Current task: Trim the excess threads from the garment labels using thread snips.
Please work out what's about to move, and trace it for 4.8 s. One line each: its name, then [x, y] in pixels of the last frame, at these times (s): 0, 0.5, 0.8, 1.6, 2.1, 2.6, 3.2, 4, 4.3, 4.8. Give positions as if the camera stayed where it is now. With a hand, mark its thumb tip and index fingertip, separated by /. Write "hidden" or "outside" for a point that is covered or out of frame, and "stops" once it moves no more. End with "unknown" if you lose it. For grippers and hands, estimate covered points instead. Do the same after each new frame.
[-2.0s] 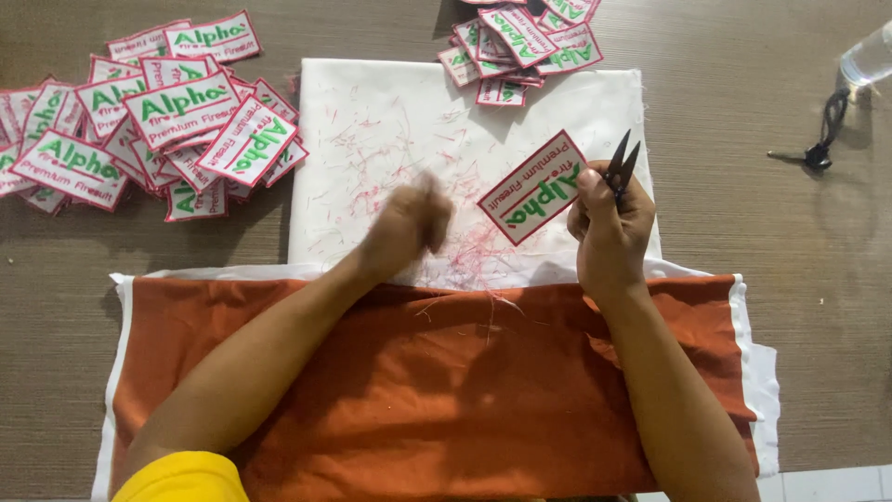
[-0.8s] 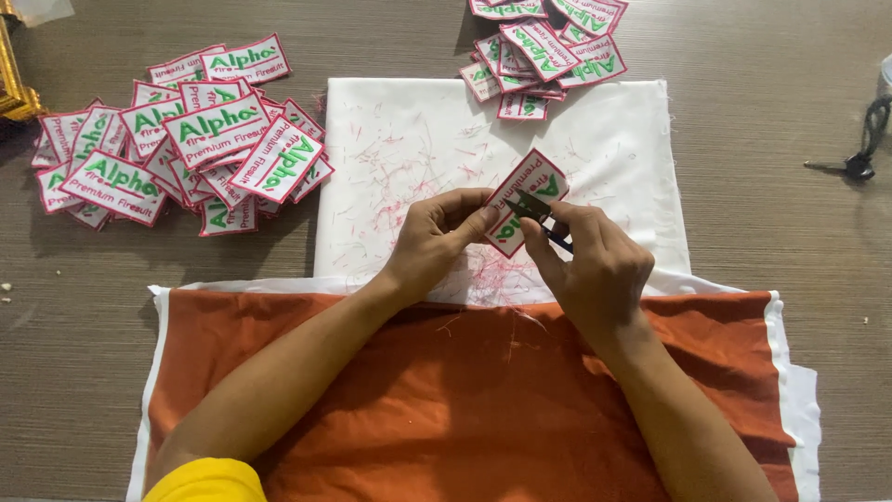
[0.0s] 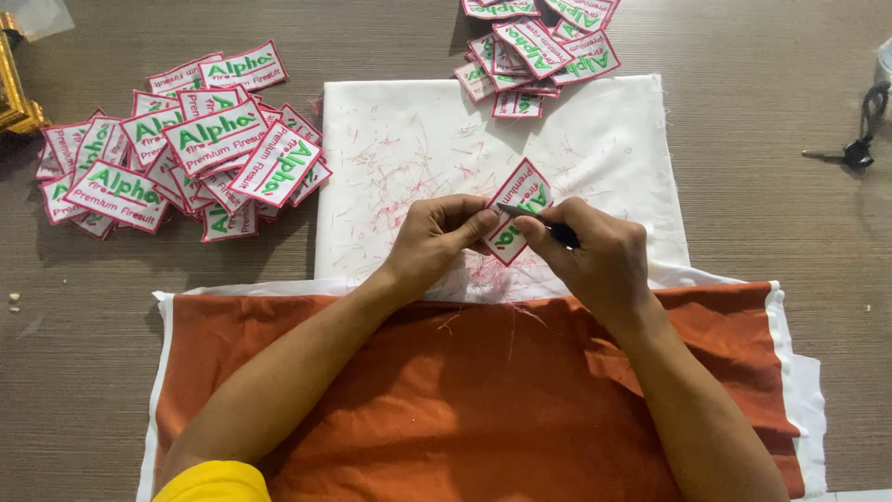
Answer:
black thread snips: [546, 224] [566, 209] [599, 193] [570, 206] [552, 218] [585, 203] [559, 229] [568, 215] [614, 219] [583, 209]
red-edged Alpha garment label: [516, 211] [519, 196] [554, 172] [514, 197] [505, 234] [514, 252] [514, 264] [511, 245] [517, 242] [456, 160]
left hand: [498, 211]/[504, 210] [499, 207]/[507, 197] [528, 295]/[533, 286] [501, 245]/[524, 196] [493, 215]/[499, 198] [508, 226]/[514, 210] [520, 239]/[527, 226] [500, 218]/[512, 207] [503, 222]/[517, 207] [427, 162]/[432, 155]
right hand: [522, 217]/[546, 217] [518, 205]/[531, 218] [567, 180]/[568, 220] [543, 213]/[537, 244] [526, 217]/[553, 217] [534, 225]/[555, 198] [510, 228]/[531, 208] [539, 214]/[562, 220] [588, 188]/[582, 189] [547, 206]/[538, 246]

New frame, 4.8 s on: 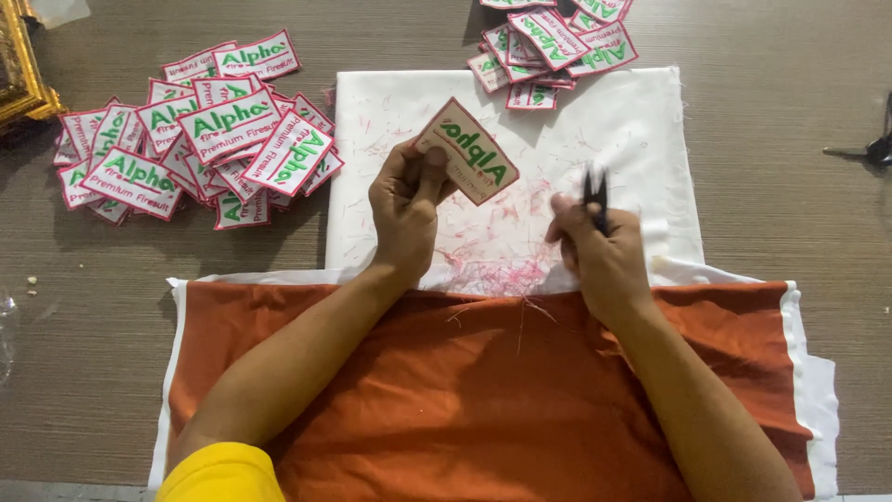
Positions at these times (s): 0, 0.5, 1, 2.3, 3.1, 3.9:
black thread snips: [596, 202] [563, 203] [579, 176] [554, 215] [622, 191] [592, 201]
red-edged Alpha garment label: [467, 151] [489, 192] [471, 181] [478, 192] [485, 192] [493, 193]
left hand: [437, 152]/[442, 145] [489, 194]/[481, 171] [482, 180]/[473, 178] [497, 207]/[479, 184] [510, 209]/[496, 185] [510, 204]/[509, 189]
right hand: [559, 198]/[549, 239] [530, 206]/[530, 213] [597, 189]/[570, 196] [534, 213]/[556, 207] [608, 179]/[569, 199] [547, 206]/[547, 157]

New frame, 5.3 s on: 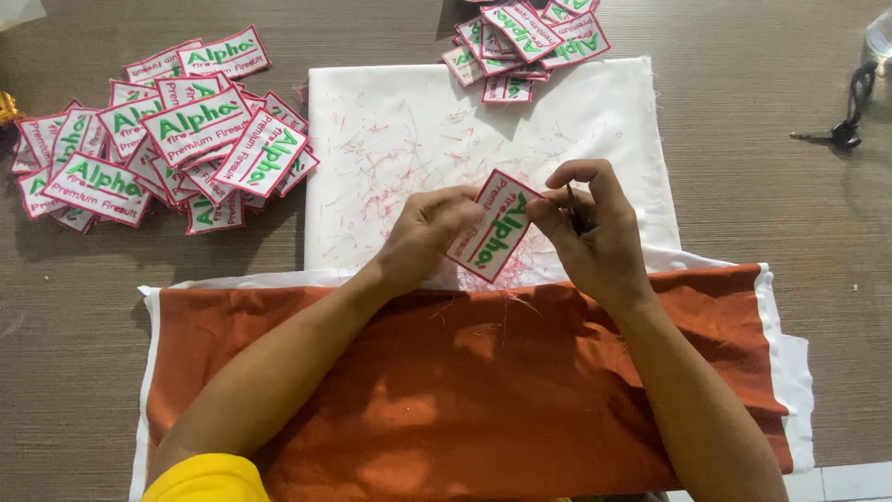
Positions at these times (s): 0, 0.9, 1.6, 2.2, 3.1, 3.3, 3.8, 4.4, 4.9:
black thread snips: [574, 209] [530, 217] [545, 218] [566, 201] [538, 217] [534, 214] [547, 207] [528, 211] [533, 216]
red-edged Alpha garment label: [493, 226] [486, 221] [488, 198] [521, 161] [491, 188] [489, 198] [487, 200] [495, 211] [497, 211]
left hand: [478, 216]/[502, 198] [487, 220]/[486, 171] [489, 208]/[490, 181] [461, 228]/[472, 253] [456, 198]/[473, 168] [474, 208]/[484, 191] [477, 204]/[480, 188] [483, 210]/[492, 196] [483, 205]/[494, 199]
right hand: [535, 200]/[553, 184] [507, 217]/[530, 204] [514, 207]/[516, 216] [540, 186]/[534, 192] [512, 210]/[514, 214] [508, 203]/[515, 226] [531, 210]/[557, 193] [514, 206]/[539, 199] [516, 215]/[538, 201]

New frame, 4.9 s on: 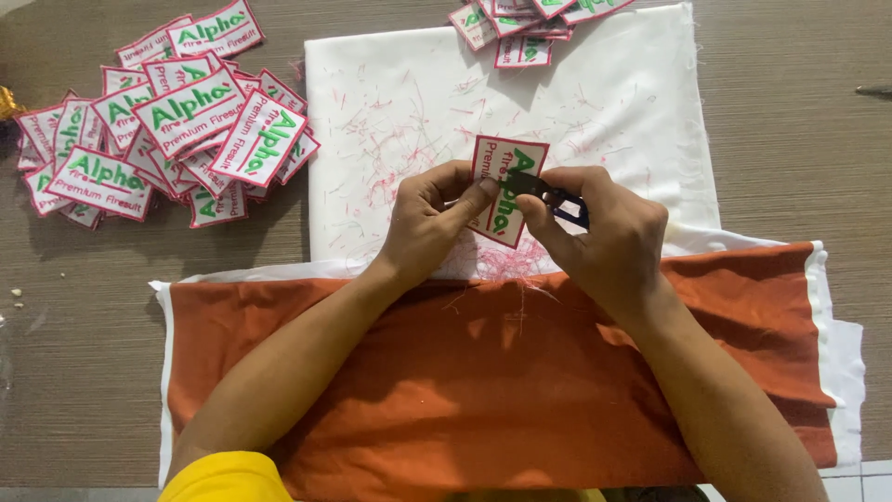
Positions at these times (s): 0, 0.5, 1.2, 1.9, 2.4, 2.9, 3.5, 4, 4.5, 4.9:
black thread snips: [546, 195] [555, 197] [552, 187] [550, 198] [559, 191] [557, 199] [553, 197] [563, 197] [577, 175] [582, 176]
red-edged Alpha garment label: [506, 190] [507, 191] [504, 184] [508, 192] [505, 187] [503, 187] [504, 186] [515, 187] [530, 172] [508, 152]
left hand: [490, 185]/[503, 176] [503, 186]/[508, 177] [503, 188]/[503, 156] [500, 196]/[489, 138] [498, 191]/[482, 128] [498, 194]/[480, 130] [498, 192]/[482, 131] [499, 180]/[504, 154] [507, 203]/[516, 192] [493, 190]/[498, 179]
right hand: [527, 195]/[552, 179] [528, 189]/[551, 182] [528, 189]/[562, 172] [521, 200]/[551, 181] [532, 191]/[564, 176] [529, 191]/[552, 188] [527, 194]/[550, 185] [526, 186]/[528, 187] [542, 167]/[535, 172] [557, 159]/[550, 163]

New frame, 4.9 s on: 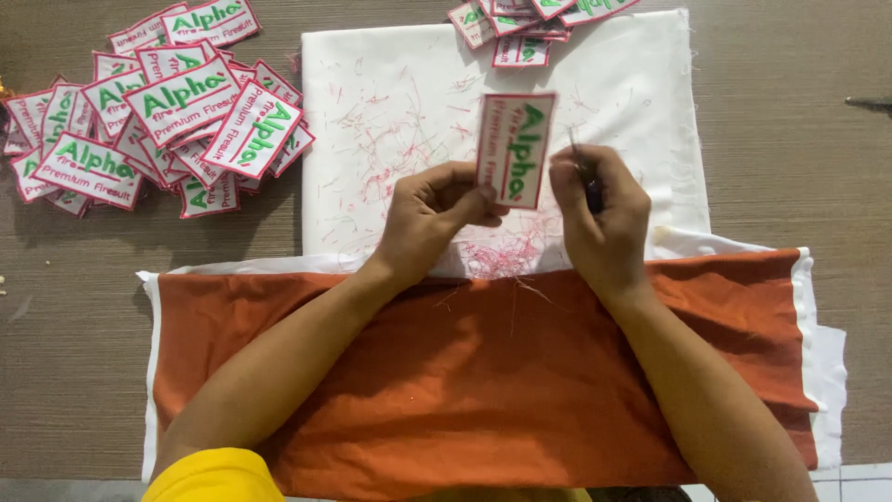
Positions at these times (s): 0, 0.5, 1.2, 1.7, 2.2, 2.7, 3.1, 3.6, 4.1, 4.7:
black thread snips: [587, 176] [536, 190] [546, 193] [537, 200] [565, 192] [563, 180] [562, 171] [549, 191] [556, 195] [600, 158]
red-edged Alpha garment label: [513, 151] [460, 130] [466, 128] [472, 133] [492, 149] [490, 147] [448, 96] [245, 87] stops
red-edged Alpha garment label: [521, 52] [521, 52] [521, 52] [521, 52] [521, 52] [521, 52] [521, 52] [521, 52] [531, 64] [534, 183]
left hand: [497, 188]/[503, 177] [481, 184]/[471, 161] [488, 184]/[468, 145] [491, 193]/[471, 147] [506, 214]/[489, 170] [475, 167]/[488, 159] [425, 129]/[435, 117] [235, 45]/[180, 22] [509, 83]/[509, 74] [516, 254]/[527, 254]
right hand: [563, 159]/[555, 162] [511, 188]/[539, 180] [522, 187]/[536, 198] [511, 192]/[531, 202] [525, 185]/[529, 193] [536, 173]/[523, 195] [543, 168]/[519, 198] [529, 188]/[516, 213] [536, 186]/[517, 211] [541, 171]/[543, 157]

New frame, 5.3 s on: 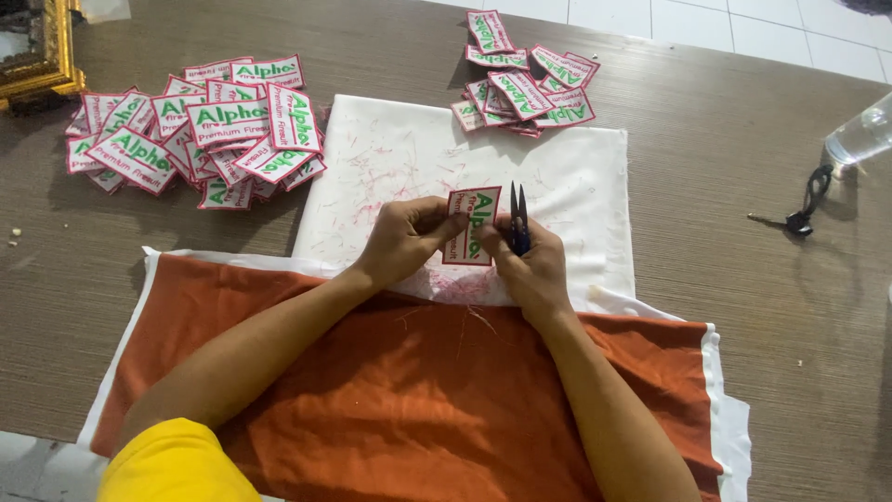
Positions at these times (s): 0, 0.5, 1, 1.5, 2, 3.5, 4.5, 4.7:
black thread snips: [519, 220] [543, 216] [543, 223] [534, 229] [515, 237] stops
red-edged Alpha garment label: [471, 226] [456, 221] [456, 232] [463, 245] [448, 232] [452, 240] [452, 247] [450, 248]
left hand: [468, 219]/[471, 214] [452, 216]/[456, 207] [457, 226]/[465, 222] [466, 242]/[474, 237] [454, 227]/[464, 200] [464, 234]/[473, 211] stops
right hand: [481, 227]/[484, 228] [518, 210]/[503, 227] [512, 217]/[515, 213] [512, 215]/[509, 219] [492, 240]/[514, 229] [505, 224]/[502, 251] [498, 230]/[523, 225] [496, 234]/[522, 230]

